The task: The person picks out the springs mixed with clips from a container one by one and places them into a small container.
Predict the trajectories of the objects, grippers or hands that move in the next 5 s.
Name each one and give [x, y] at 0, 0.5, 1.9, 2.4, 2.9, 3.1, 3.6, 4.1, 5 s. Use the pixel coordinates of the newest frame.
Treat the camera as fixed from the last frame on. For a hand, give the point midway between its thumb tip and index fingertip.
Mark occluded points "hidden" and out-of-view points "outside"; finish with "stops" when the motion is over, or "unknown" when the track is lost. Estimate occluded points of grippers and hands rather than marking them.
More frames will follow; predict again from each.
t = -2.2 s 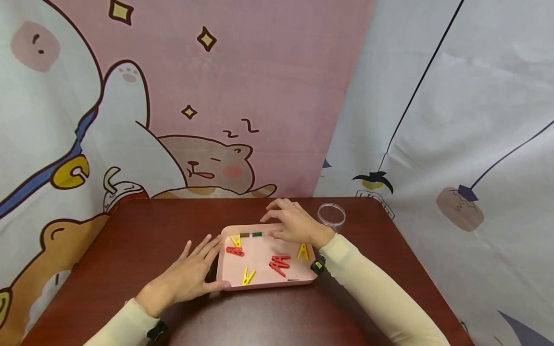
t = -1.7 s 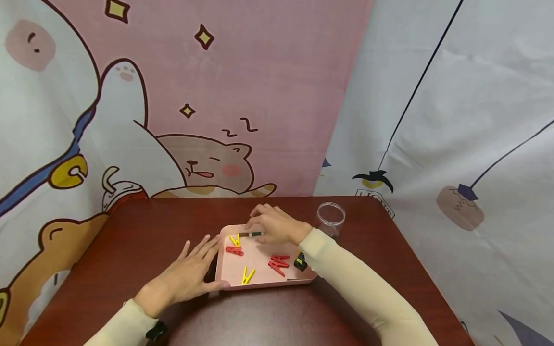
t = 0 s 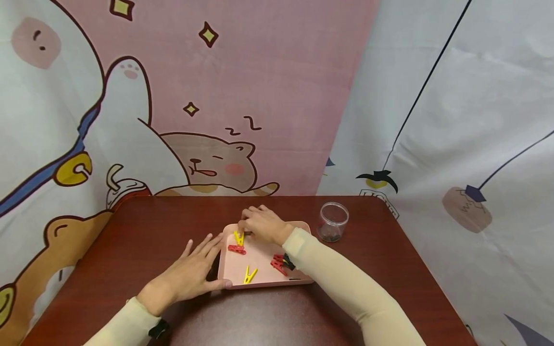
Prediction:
small brown spring: [247, 234] [250, 234] [275, 229] [287, 224] [298, 220] [303, 218] [317, 214] [328, 212] hidden
right hand: [250, 235] [254, 236] [283, 231] [296, 228] [306, 224] [312, 221] [325, 217] [337, 216] [342, 216]

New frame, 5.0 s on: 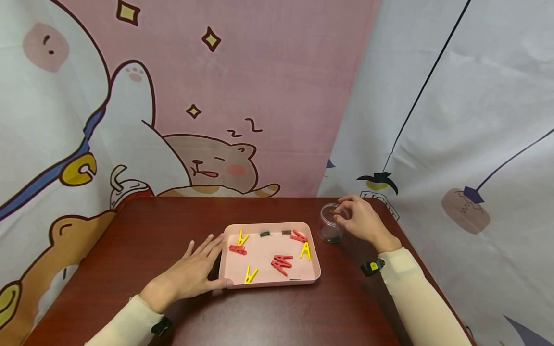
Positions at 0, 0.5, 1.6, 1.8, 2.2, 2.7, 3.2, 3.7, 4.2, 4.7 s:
right hand: [342, 217] [338, 212] [322, 212] [316, 214] [301, 219] [286, 226] [278, 230] [274, 239] [268, 239] [266, 239]

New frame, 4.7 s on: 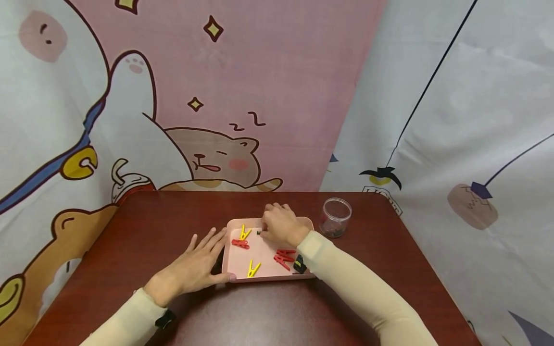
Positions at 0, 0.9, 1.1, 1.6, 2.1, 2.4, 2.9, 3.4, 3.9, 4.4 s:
small dark green spring: [260, 233] [264, 231] [268, 229] [282, 225] [296, 219] [306, 215] [315, 210] [325, 207] [329, 204] [333, 207]
right hand: [269, 234] [273, 234] [277, 231] [291, 228] [305, 223] [312, 218] [323, 214] [331, 211] [338, 209] [342, 210]

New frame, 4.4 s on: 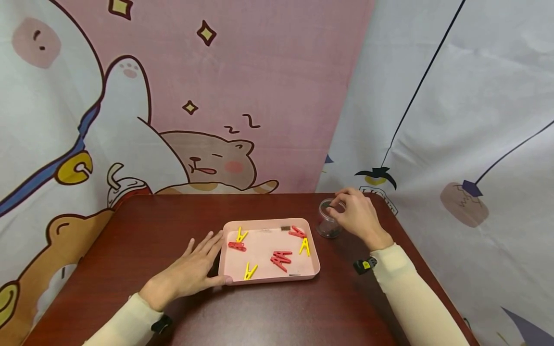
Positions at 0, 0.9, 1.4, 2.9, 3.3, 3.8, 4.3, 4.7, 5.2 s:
small brown spring: [286, 229] [286, 229] [286, 229] [286, 229] [286, 229] [286, 229] [281, 229] [278, 229] [274, 229]
right hand: [337, 210] [336, 210] [334, 205] [311, 211] [302, 219] [293, 226] [293, 232] [289, 233] [284, 236]

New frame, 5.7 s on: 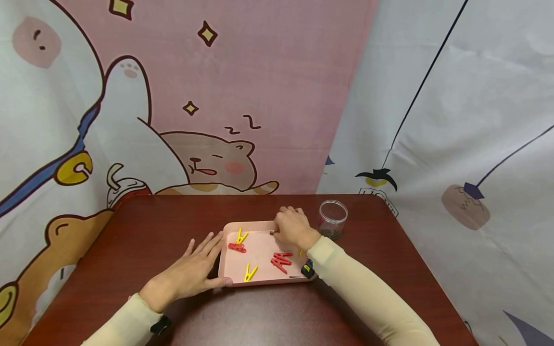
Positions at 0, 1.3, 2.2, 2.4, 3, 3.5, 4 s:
small brown spring: [273, 233] [275, 230] [279, 225] [281, 224] [289, 220] [296, 218] [304, 214]
right hand: [283, 236] [284, 232] [288, 228] [289, 227] [297, 225] [304, 222] [312, 218]

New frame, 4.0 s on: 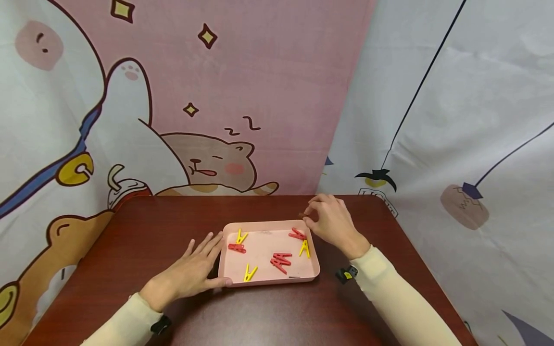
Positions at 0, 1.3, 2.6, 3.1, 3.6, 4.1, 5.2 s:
small brown spring: [303, 214] [328, 208] hidden hidden hidden hidden hidden
right hand: [311, 218] [336, 211] [340, 207] [338, 206] [320, 212] [302, 229] [272, 279]

